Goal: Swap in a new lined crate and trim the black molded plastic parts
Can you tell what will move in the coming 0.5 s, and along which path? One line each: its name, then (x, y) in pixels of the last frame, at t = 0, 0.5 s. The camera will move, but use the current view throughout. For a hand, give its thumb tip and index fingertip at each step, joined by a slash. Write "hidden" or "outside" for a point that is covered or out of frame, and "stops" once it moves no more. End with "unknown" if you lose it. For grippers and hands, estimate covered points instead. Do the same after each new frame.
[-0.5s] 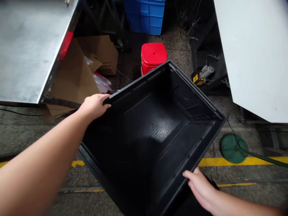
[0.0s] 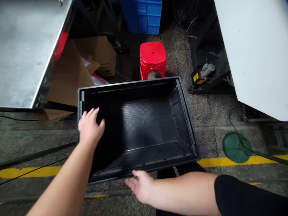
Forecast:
left hand: (105, 118)/(98, 107) (124, 163)/(113, 167)
right hand: (129, 171)/(127, 173) (174, 120)/(172, 119)

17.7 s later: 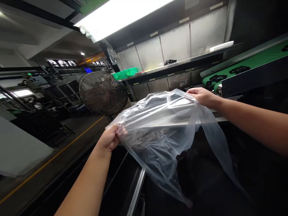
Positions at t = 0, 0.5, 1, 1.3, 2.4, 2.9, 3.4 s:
clear plastic liner bag: (164, 132) (159, 140) (160, 136) (163, 135) (161, 148) (161, 130) (142, 119)
left hand: (124, 122)/(121, 125) (114, 124)/(124, 129) (122, 126)/(122, 128) (124, 124)/(118, 131) unknown
right hand: (184, 95)/(185, 100) (190, 113)/(188, 110) (196, 111)/(196, 115) (197, 108)/(195, 115) (182, 160)/(188, 152) (190, 136)/(193, 133) (200, 98)/(189, 99)

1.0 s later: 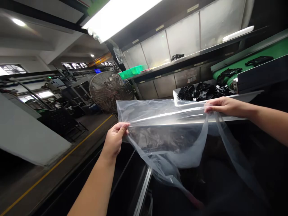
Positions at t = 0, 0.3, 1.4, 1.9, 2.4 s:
clear plastic liner bag: (166, 135) (170, 133) (168, 146) (167, 128) (148, 117)
right hand: (206, 108)/(207, 112) (207, 105)/(205, 113) (190, 159)/(196, 151) (199, 135)/(202, 132) (212, 93)/(198, 95)

